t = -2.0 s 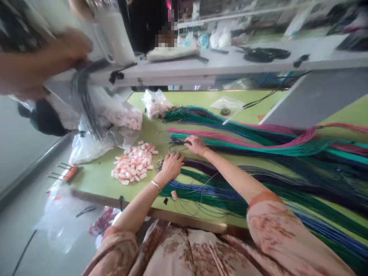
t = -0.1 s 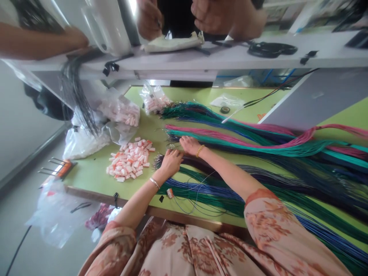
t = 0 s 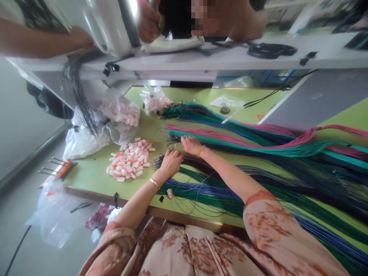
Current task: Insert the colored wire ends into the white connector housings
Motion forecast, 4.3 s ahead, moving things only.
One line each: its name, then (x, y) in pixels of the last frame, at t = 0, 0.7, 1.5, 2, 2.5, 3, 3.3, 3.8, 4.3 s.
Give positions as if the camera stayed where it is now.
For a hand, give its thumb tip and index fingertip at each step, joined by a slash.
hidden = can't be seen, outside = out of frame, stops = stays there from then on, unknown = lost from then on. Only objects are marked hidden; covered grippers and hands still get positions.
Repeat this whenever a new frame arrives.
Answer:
white and orange connector housing with attached wires: (170, 193) (170, 193) (172, 193) (177, 169) (177, 156) (177, 153) (179, 152) stops
thin dark gray wire: hidden hidden hidden hidden (186, 142) (185, 144) (186, 150) (187, 152) (186, 153)
left hand: (183, 159)/(183, 157) (139, 148)/(141, 148) (173, 195)/(172, 194) (179, 173)/(178, 166) (179, 154)/(178, 152) stops
right hand: (185, 145)/(183, 143) (190, 139)/(189, 138) (195, 143)/(193, 144) (191, 141)/(191, 141) (185, 139)/(186, 137) (183, 143)/(184, 144) (186, 151)/(188, 151) (188, 155)/(188, 155) (187, 156)/(188, 156)

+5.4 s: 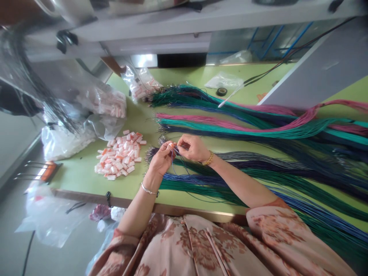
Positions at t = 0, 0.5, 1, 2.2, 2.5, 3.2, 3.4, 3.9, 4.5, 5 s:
thin dark gray wire: (178, 146) (176, 146) (177, 146) (181, 139) (181, 139) (177, 147) stops
right hand: (178, 149)/(180, 149) (178, 149)/(180, 149) (178, 148)/(180, 150) (181, 141)/(183, 143) (182, 141)/(185, 143) (177, 149)/(180, 150) stops

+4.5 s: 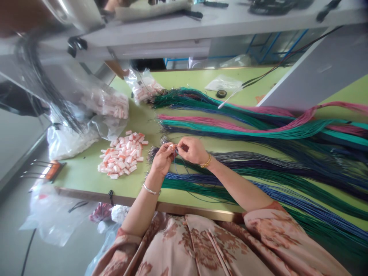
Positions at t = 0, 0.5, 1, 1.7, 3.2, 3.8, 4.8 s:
thin dark gray wire: (178, 148) (178, 148) (178, 148) (178, 147) (191, 157) (188, 151) (188, 148)
right hand: (179, 148)/(181, 150) (179, 148)/(180, 151) (179, 149)/(180, 152) (179, 147)/(177, 146) (170, 200)/(176, 182) (189, 152)/(193, 157) (191, 149)/(191, 150)

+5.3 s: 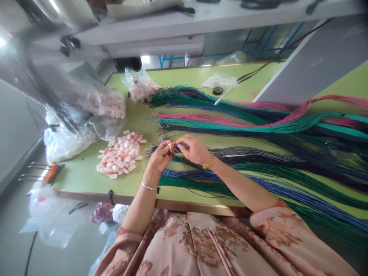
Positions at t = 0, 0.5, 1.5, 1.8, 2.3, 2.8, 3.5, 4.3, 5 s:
white and orange connector housing with attached wires: (170, 145) (171, 145) (171, 145) (172, 145) (171, 144) (169, 143) (171, 141) (171, 141) (179, 147)
thin teal wire: hidden hidden hidden hidden hidden hidden (188, 122) (165, 124) (169, 135)
left hand: (171, 146)/(169, 143) (172, 145)/(170, 143) (173, 144)/(170, 142) (173, 144)/(170, 142) (174, 145)/(170, 143) (172, 143)/(169, 142) (173, 139)/(170, 138) (173, 141)/(170, 138) (183, 147)/(180, 145)
right hand: (179, 146)/(177, 145) (176, 145)/(178, 148) (176, 144)/(176, 148) (176, 145)/(177, 149) (175, 144)/(176, 148) (174, 141)/(174, 144) (191, 121)/(191, 122) (159, 123)/(161, 123) (173, 139)/(171, 141)

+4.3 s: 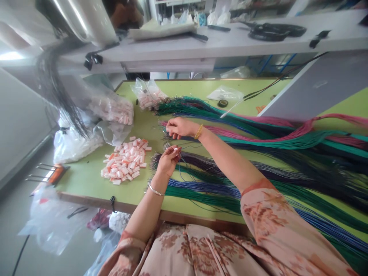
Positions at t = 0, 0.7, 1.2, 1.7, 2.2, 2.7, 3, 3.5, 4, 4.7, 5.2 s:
white and orange connector housing with attached wires: (177, 150) (184, 156) (180, 153) stops
thin teal wire: (173, 133) (175, 144) (173, 143) (219, 146) (219, 145) (219, 146) (193, 164) (193, 168) (197, 169) stops
thin pink wire: hidden hidden hidden hidden hidden hidden hidden hidden (191, 124) (194, 119) (169, 122)
left hand: (179, 150)/(176, 147) (188, 157)/(186, 155) (183, 152)/(180, 151) (182, 151)/(179, 148) (183, 152)/(180, 149) (183, 151)/(179, 149) (181, 148)/(178, 147) (181, 149)/(178, 147) stops
right hand: (167, 132)/(169, 132) (179, 148)/(177, 149) (174, 144)/(174, 146) (187, 152)/(188, 154) (185, 152)/(187, 155) (183, 152)/(183, 155) (188, 137)/(185, 139) (194, 126)/(194, 126) (193, 125)/(192, 126) (196, 122)/(196, 125) (170, 125)/(167, 123)

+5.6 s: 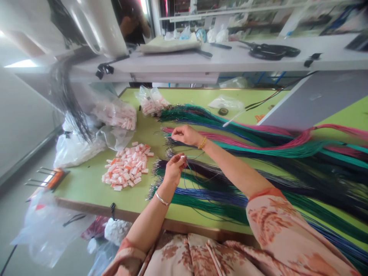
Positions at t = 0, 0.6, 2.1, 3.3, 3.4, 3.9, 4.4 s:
thin pink wire: (173, 136) (219, 145) (217, 150) (216, 148) (217, 147) (217, 146) (222, 147)
left hand: (186, 157)/(183, 155) (188, 159)/(185, 155) (191, 161)/(186, 158) (181, 155)/(179, 153) (181, 155)/(179, 154) (178, 154)/(177, 152) (193, 154)/(189, 151)
right hand: (173, 137)/(173, 139) (192, 160)/(194, 161) (190, 161)/(190, 164) (260, 206)/(270, 186) (258, 200)/(266, 180) (265, 188)/(269, 173) (186, 176)/(200, 147)

